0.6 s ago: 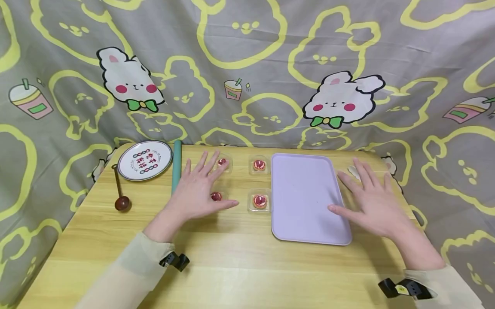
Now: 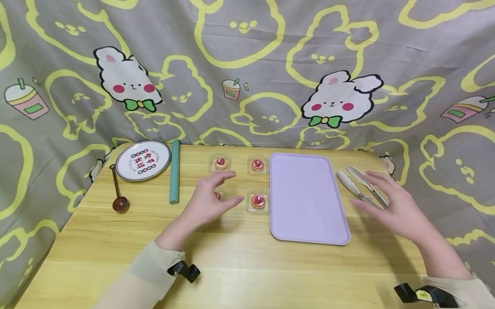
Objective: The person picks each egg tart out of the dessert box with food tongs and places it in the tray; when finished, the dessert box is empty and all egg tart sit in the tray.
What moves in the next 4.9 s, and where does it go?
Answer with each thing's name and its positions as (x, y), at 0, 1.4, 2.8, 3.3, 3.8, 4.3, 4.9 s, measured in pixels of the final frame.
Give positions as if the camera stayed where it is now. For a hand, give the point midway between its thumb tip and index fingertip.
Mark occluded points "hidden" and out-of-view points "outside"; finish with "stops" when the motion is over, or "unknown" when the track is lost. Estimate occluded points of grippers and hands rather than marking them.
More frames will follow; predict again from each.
left hand: (239, 186) (253, 199) stops
right hand: (361, 190) (323, 192) (262, 200) (261, 201) (262, 198) (261, 197) (263, 193)

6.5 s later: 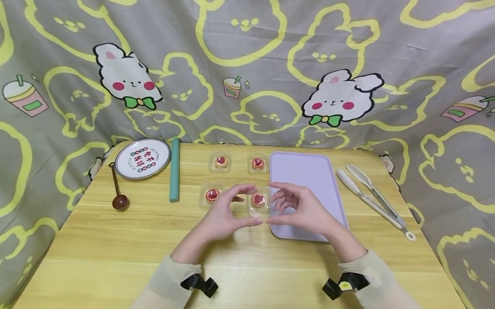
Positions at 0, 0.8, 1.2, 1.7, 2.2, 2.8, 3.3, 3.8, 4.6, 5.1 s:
clear plastic dome lid: (262, 203) (261, 199) (260, 196) (261, 199) (261, 205) (258, 222) stops
left hand: (259, 204) (252, 195) (253, 200) (253, 199) (254, 204) (249, 223) (250, 226) (245, 221) (206, 197) (209, 194)
right hand: (270, 204) (273, 195) (272, 200) (274, 200) (270, 205) (265, 225) (264, 228) (265, 226) (234, 196) (215, 194)

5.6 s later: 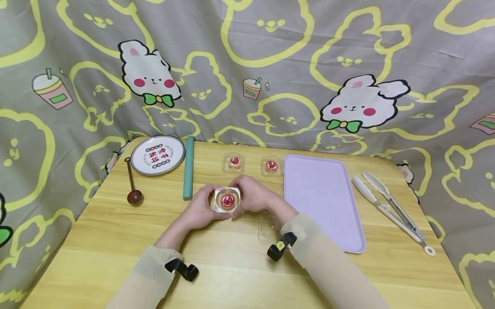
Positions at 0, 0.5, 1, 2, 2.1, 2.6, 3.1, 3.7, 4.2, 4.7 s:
clear plastic dome lid: (227, 199) (228, 198) (237, 194) (255, 203) (256, 204) (266, 204) (263, 204) (263, 205) (267, 211) (263, 213)
left hand: (227, 204) (227, 204) (225, 199) (248, 199) (251, 201) (258, 204) (256, 207) stops
right hand: (230, 204) (232, 202) (241, 194) (262, 204) (263, 205) (275, 205) (275, 208) (277, 208) (275, 210) (272, 211)

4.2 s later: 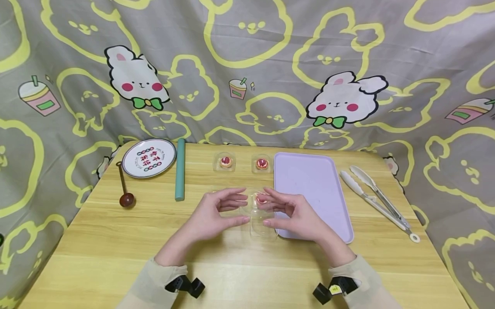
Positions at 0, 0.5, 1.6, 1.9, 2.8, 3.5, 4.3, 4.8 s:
clear plastic dome lid: (255, 207) (252, 209) (231, 221) (231, 223) stops
left hand: (248, 206) (245, 206) (223, 222) (224, 225) (219, 213) (242, 173) (258, 162) (262, 168)
right hand: (263, 205) (260, 207) (236, 225) (237, 228) (247, 217) (274, 176) (268, 162) (267, 165)

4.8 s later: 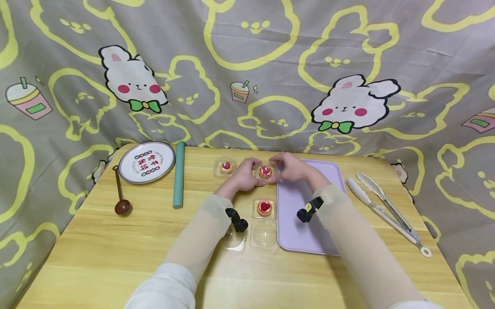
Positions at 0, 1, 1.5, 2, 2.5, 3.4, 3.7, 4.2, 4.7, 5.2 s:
clear plastic dome lid: (265, 172) (266, 171) (266, 171) (267, 170) (266, 170) (276, 172) (278, 175) (269, 189) (268, 192) (265, 198)
left hand: (264, 174) (264, 175) (265, 174) (265, 175) (264, 175) (260, 172) (259, 169) (266, 181) (258, 187) (255, 198)
right hand: (270, 171) (269, 172) (271, 173) (272, 170) (270, 171) (282, 172) (284, 177) (278, 187) (278, 190) (275, 201)

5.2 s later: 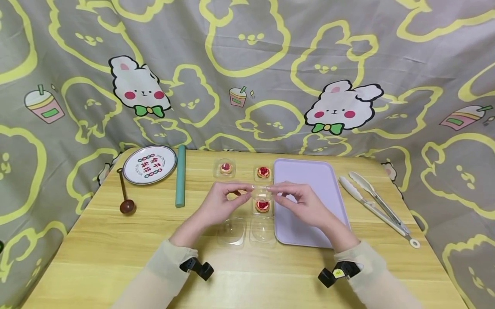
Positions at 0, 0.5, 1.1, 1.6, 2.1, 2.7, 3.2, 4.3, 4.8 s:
clear plastic dome lid: (262, 191) (261, 194) (255, 203) (230, 210) (204, 225) (205, 234) (209, 234) stops
left hand: (253, 193) (252, 195) (248, 201) (222, 210) (195, 225) (195, 233) (198, 233) (207, 181) (216, 168)
right hand: (272, 196) (270, 195) (262, 201) (237, 210) (210, 227) (210, 235) (216, 236) (245, 185) (231, 170)

